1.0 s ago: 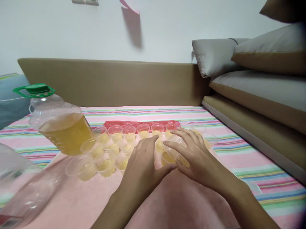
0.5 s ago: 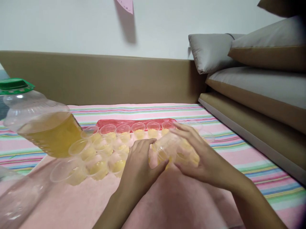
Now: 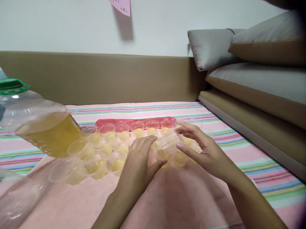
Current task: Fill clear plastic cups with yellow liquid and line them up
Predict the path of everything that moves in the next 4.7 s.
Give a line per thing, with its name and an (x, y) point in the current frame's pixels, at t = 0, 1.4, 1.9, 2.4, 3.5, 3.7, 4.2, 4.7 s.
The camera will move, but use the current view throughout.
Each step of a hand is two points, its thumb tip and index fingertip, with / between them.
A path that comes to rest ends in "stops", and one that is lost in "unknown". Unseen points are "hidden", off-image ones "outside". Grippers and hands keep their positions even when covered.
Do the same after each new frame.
clear plastic cup: (170, 142) (224, 155) (219, 155) (220, 159) stops
left hand: (162, 159)/(157, 139) outside/(209, 227) unknown
right hand: (178, 143)/(177, 122) (221, 157)/(223, 149) (215, 162)/(218, 146) (231, 158)/(233, 151) (173, 170)/(189, 136) stops

